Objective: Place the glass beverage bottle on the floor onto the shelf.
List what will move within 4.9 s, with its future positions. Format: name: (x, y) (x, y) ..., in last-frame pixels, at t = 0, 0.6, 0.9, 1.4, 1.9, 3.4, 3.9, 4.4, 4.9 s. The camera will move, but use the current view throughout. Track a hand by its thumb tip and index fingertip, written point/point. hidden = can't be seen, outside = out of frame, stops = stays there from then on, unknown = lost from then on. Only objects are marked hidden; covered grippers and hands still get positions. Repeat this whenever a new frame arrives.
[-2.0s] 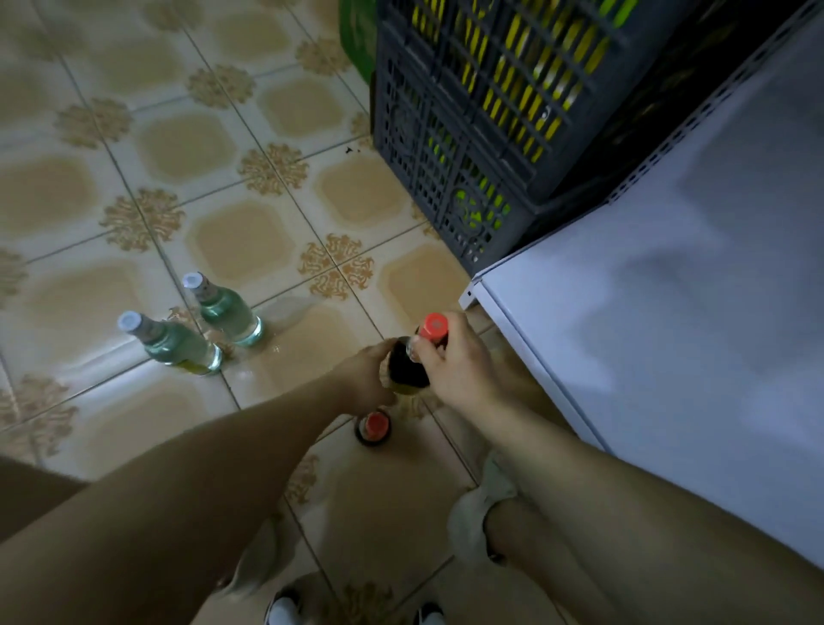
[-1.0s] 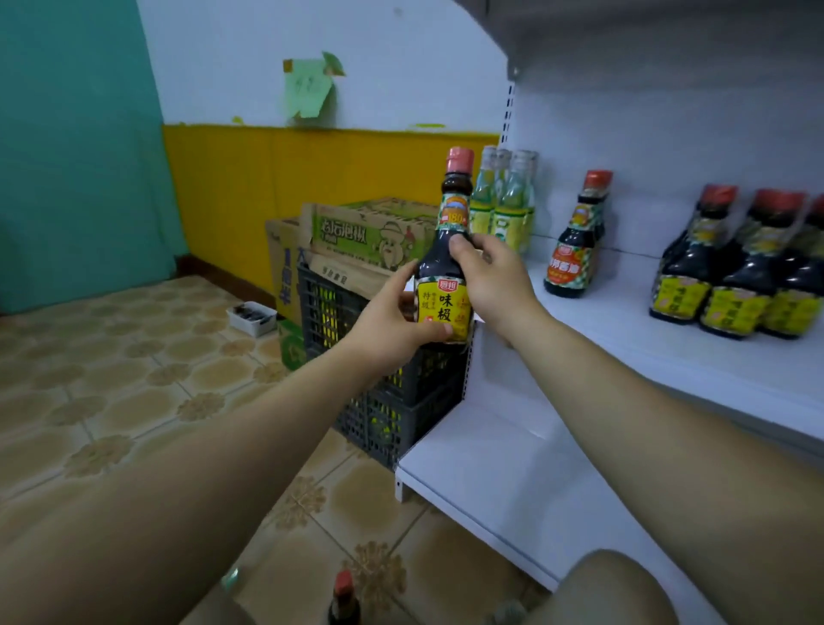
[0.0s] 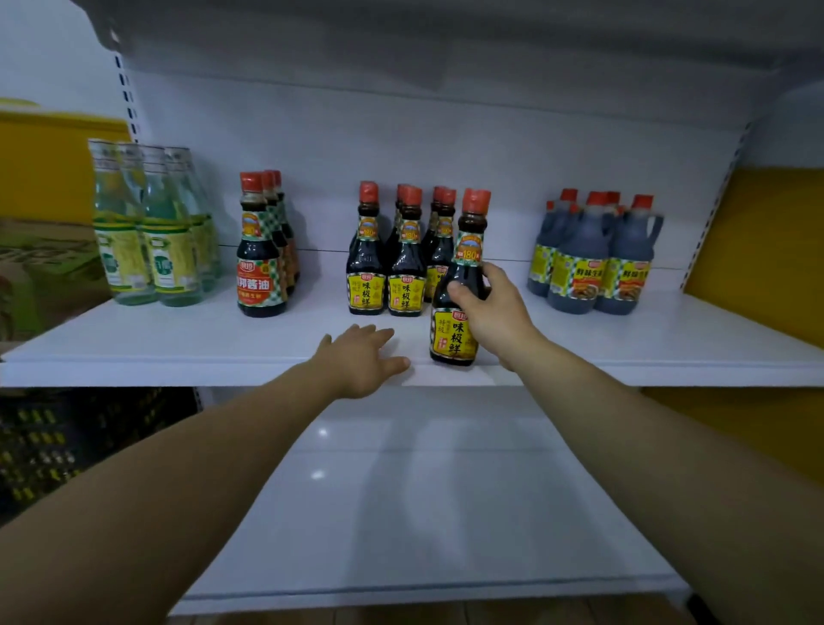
dark soy sauce bottle with yellow label: (460, 290) (455, 269) (449, 262) (449, 261) (448, 269) stops
left hand: (409, 354)/(392, 322) (403, 346)/(388, 323) (404, 346)/(389, 322) (404, 344)/(389, 321) (277, 368)/(260, 325) outside outside outside unknown
right hand: (452, 279)/(466, 260) (450, 270)/(461, 255) (442, 266)/(456, 257) (441, 261)/(461, 252) (294, 257)/(323, 218) outside outside outside unknown

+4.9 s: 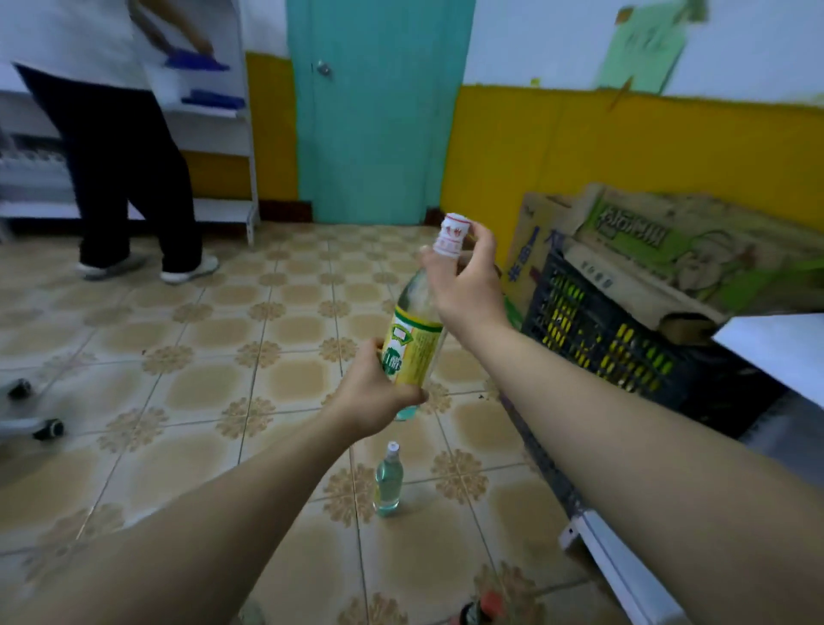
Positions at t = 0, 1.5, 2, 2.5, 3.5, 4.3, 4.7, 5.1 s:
clear glass bottle with yellow-green label: (420, 329) outside outside outside outside stops
left hand: (428, 395)/(398, 353) outside/(823, 329) outside/(796, 321) outside/(794, 322) (620, 396)/(590, 329) (382, 470)/(362, 426) (378, 494)/(359, 467) (377, 493)/(358, 464)
right hand: (421, 248)/(464, 222) outside outside outside (636, 301)/(683, 278) (407, 415)/(432, 395) (385, 471)/(385, 431) (396, 436)/(395, 426)

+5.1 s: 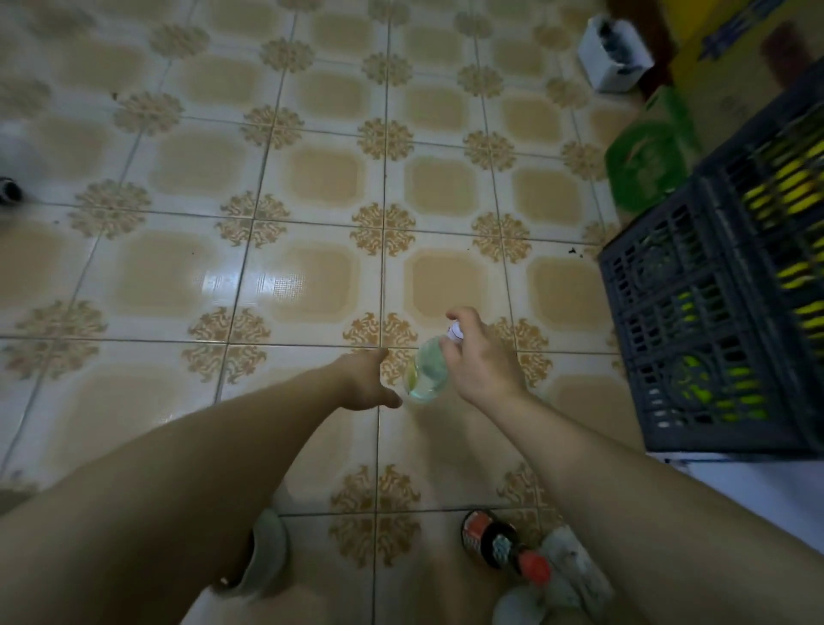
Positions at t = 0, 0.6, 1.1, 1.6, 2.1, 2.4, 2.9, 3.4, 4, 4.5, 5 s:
clear glass bottle with yellow-green label: (433, 365) outside hidden hidden hidden hidden hidden hidden hidden hidden hidden
left hand: (404, 399)/(383, 343) outside/(785, 366) unknown

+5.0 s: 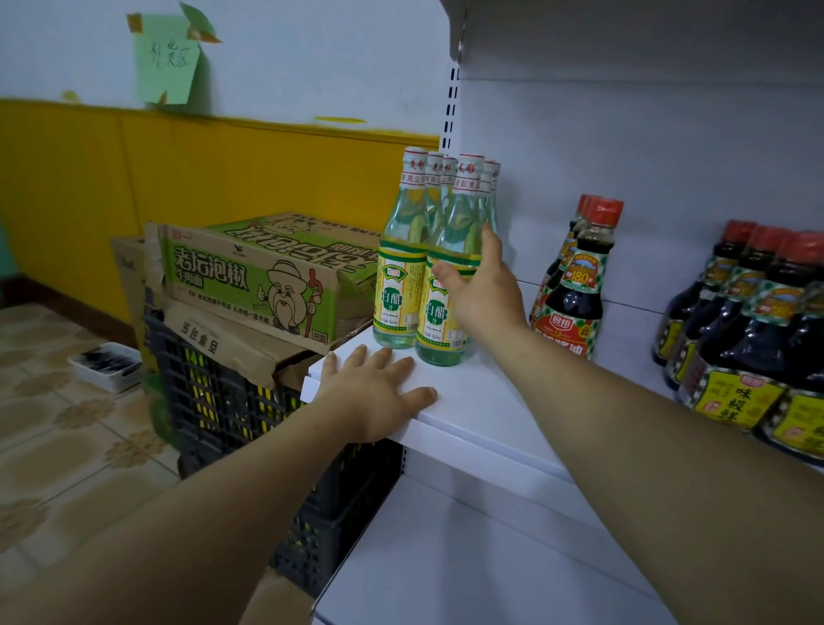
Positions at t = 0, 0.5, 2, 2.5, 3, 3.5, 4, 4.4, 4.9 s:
dark soy sauce bottle with red label: hidden hidden outside outside outside hidden outside outside (693, 363)
left hand: (432, 386)/(412, 351) (407, 433)/(382, 375) outside outside unknown
right hand: (435, 258)/(482, 222) (434, 311)/(473, 264) outside outside unknown

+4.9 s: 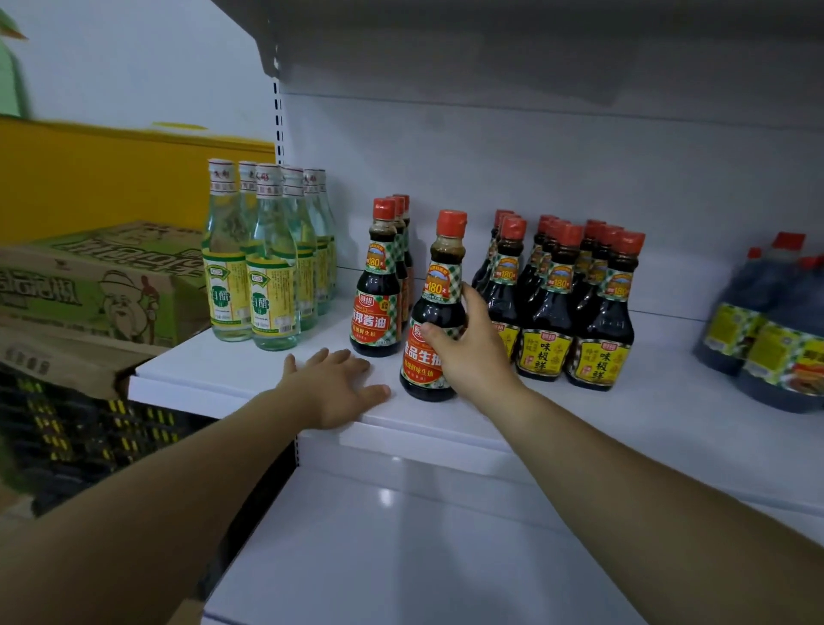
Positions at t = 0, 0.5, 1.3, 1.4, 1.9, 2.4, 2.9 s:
dark soy sauce bottle with red label: (436, 317) (427, 298) (430, 283) (432, 280) (432, 272) stops
right hand: (421, 319)/(445, 281) (420, 316)/(454, 262) (423, 301)/(458, 256) (425, 298)/(458, 256) (430, 293)/(454, 252) (432, 288)/(455, 256) (408, 317)/(436, 281)

